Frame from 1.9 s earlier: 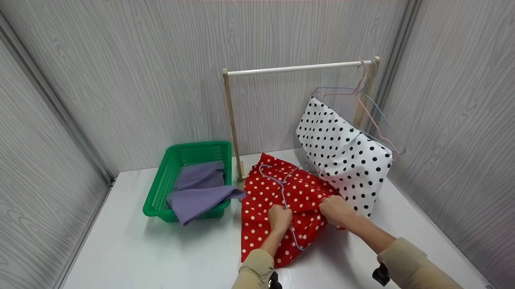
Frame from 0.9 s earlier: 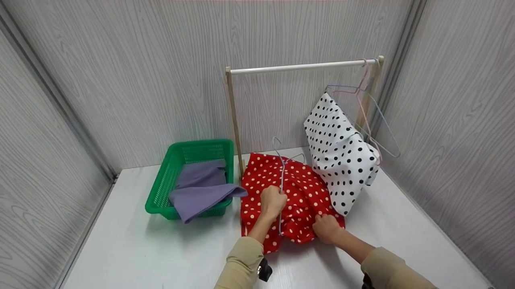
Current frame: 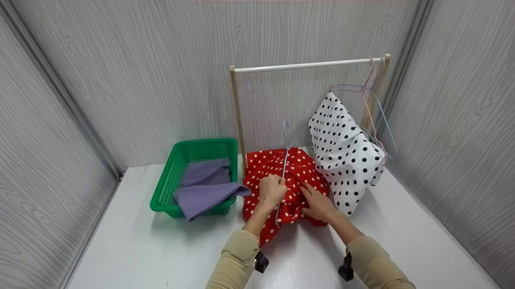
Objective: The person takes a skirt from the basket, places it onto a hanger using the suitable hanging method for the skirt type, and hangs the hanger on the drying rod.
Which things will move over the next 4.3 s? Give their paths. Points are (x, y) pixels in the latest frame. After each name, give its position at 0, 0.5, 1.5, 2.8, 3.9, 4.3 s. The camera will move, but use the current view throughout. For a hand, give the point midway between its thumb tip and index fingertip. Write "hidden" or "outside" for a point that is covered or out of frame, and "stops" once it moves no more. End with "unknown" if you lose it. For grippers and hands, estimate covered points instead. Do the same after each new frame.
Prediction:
lavender wire hanger: (285, 167) (278, 165) (290, 174) (303, 177) (318, 157) hidden
left hand: (278, 180) (275, 178) (288, 190) (207, 182) (201, 200) unknown
right hand: (298, 194) (295, 190) (296, 164) (299, 153) (305, 136) unknown

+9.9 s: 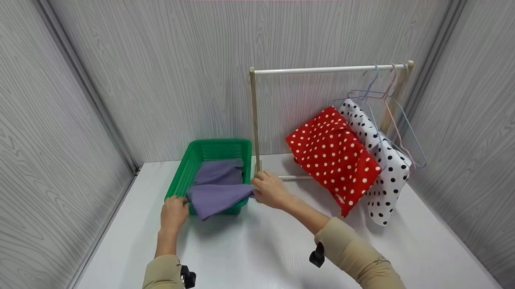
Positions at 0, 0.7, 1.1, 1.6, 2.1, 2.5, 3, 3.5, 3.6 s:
purple skirt: (219, 188) (219, 188) (219, 188) (220, 184) (217, 181) (232, 174) (245, 162) (264, 148) hidden
right hand: (249, 183) (209, 208) (207, 201) (214, 200) (224, 174) (238, 146) (260, 118) (286, 100) unknown

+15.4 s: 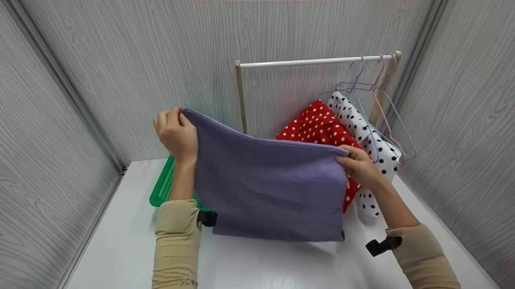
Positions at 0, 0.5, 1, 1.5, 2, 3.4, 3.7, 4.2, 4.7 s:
purple skirt: (270, 186) (278, 202) (283, 210) (281, 213) (277, 215) stops
left hand: (180, 108) (219, 125) (239, 144) (253, 158) (248, 196) (246, 213) stops
right hand: (330, 156) (325, 161) (322, 171) (319, 175) (315, 186) (291, 217) (291, 215) (289, 184) (320, 142)

